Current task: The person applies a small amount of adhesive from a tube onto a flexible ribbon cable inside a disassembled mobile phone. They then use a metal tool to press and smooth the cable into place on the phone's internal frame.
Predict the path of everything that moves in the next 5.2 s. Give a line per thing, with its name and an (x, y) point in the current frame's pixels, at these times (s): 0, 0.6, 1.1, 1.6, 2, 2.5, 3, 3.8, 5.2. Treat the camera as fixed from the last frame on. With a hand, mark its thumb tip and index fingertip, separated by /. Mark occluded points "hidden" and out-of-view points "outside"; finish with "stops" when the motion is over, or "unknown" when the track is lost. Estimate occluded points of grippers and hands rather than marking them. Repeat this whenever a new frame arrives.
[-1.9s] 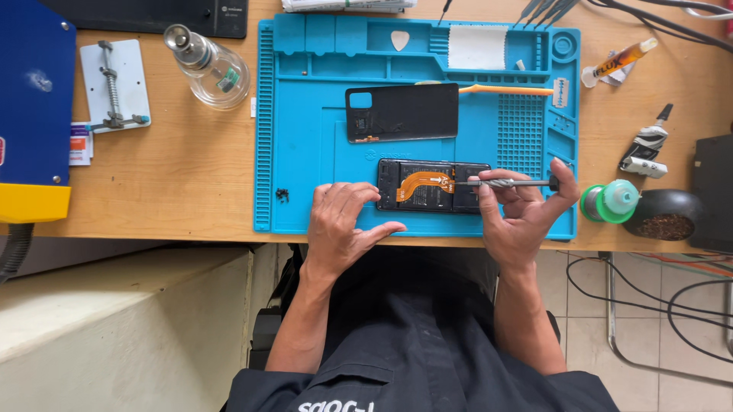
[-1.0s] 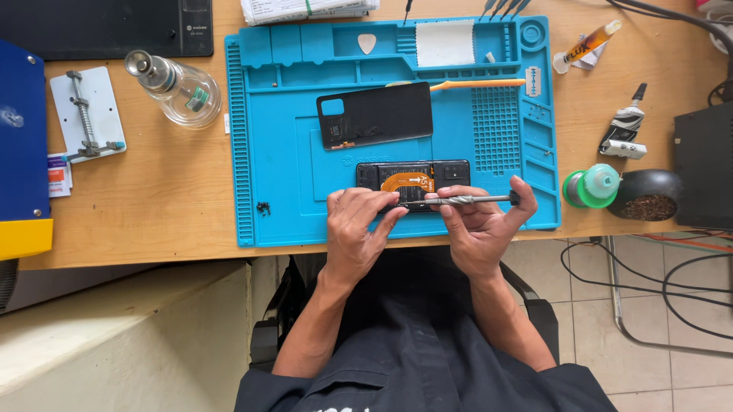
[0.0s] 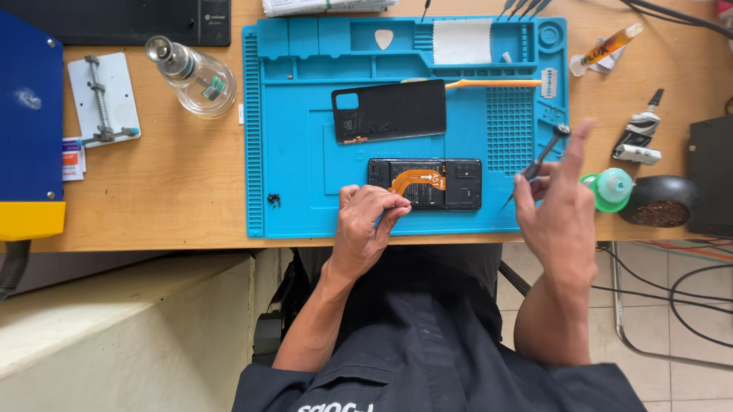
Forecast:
precision screwdriver with black cap: (535, 167) (488, 152) stops
long metal tweezers: hidden hidden hidden outside (588, 54) (478, 222) (476, 224) (478, 229) (446, 257)
right hand: (519, 179)/(589, 122) (543, 53)/(551, 55) outside outside (501, 75)/(523, 62) (434, 223)/(443, 213) (434, 224)/(442, 216) (431, 219)/(443, 221) (409, 227)/(420, 231)

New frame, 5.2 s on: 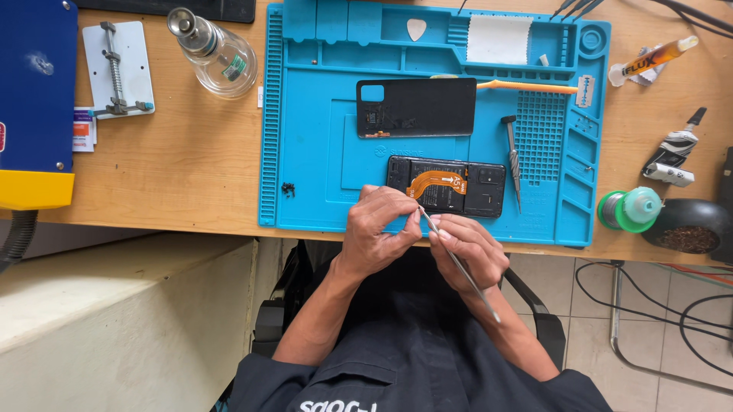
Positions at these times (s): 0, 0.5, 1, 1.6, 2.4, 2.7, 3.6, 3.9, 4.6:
long metal tweezers: (460, 265) (492, 238) (487, 242) (464, 255) (462, 251) (453, 260) (482, 253) (488, 247) (550, 182)
left hand: (419, 210)/(421, 216) (422, 208)/(427, 211) (422, 208)/(426, 210) (419, 202)/(423, 208) (419, 206)/(422, 210) (419, 201)/(421, 206) (423, 209)/(429, 208) (420, 203)/(426, 203) (418, 199)/(424, 200)
right hand: (425, 231)/(436, 236) (450, 224)/(457, 221) (443, 223)/(452, 221) (425, 226)/(433, 226) (427, 225)/(439, 231) (426, 220)/(431, 230) (435, 231)/(447, 225) (446, 215)/(458, 212) (554, 153)/(538, 146)

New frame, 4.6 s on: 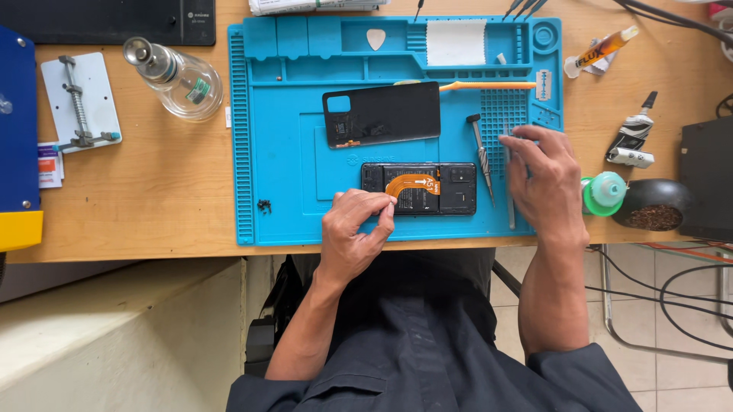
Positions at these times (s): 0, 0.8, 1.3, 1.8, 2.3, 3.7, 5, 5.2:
precision screwdriver with black cap: (482, 156) (533, 170) (464, 197) (467, 196) (460, 197) (409, 154) (381, 147) (379, 148)
left hand: (390, 204)/(396, 205) (392, 210)/(397, 211) (393, 215)/(400, 212) (394, 216)/(400, 212) (393, 214)/(401, 210) (400, 214)/(379, 194) (399, 211)/(377, 198) (388, 205)/(365, 209)
right hand: (518, 147)/(503, 142) (544, 157)/(548, 141) (449, 203)/(543, 165) (448, 202)/(536, 169) (441, 203)/(525, 167) (401, 164)/(439, 127) (370, 154)/(370, 114) (371, 160)/(375, 115)

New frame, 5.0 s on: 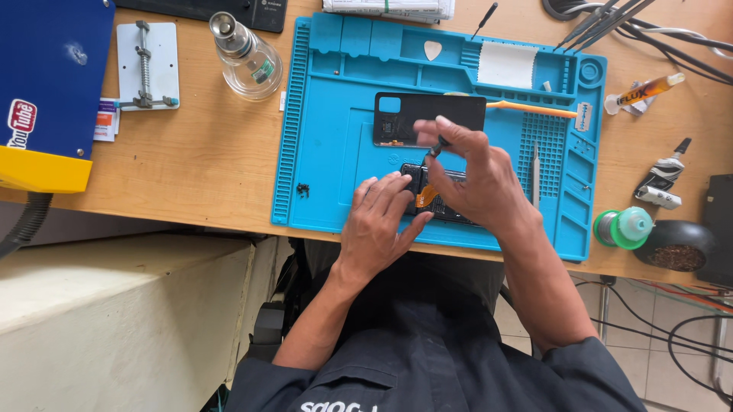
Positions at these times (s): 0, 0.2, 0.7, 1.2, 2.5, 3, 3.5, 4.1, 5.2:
precision screwdriver with black cap: (436, 149) (433, 150) (438, 149) (422, 154) (436, 149) (444, 147) outside hidden hidden
long metal tweezers: (536, 189) (536, 189) (536, 189) (536, 189) (536, 189) (536, 189) (536, 189) (536, 189) (640, 0)
left hand: (433, 216)/(413, 200) (425, 208)/(401, 208) stops
right hand: (420, 155)/(432, 117) (419, 161)/(436, 118) (422, 158)/(439, 116) (407, 164)/(415, 124) (426, 163)/(438, 119) (431, 161)/(447, 117) (587, 15)/outside (561, 35)/outside (587, 12)/(578, 29)

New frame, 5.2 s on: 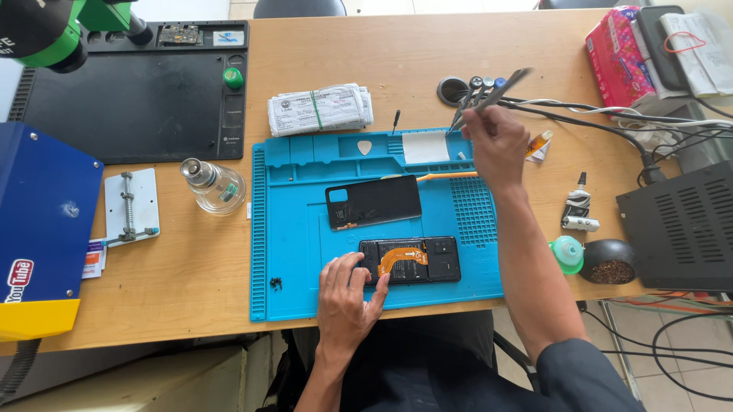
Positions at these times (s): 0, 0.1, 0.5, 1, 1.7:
long metal tweezers: (495, 97) (481, 101) (467, 108) (460, 104) (460, 104)
right hand: (464, 109)/(464, 119) (459, 108)/(461, 110) (451, 113)/(455, 117) (455, 117)/(467, 113) (454, 125)/(461, 119)

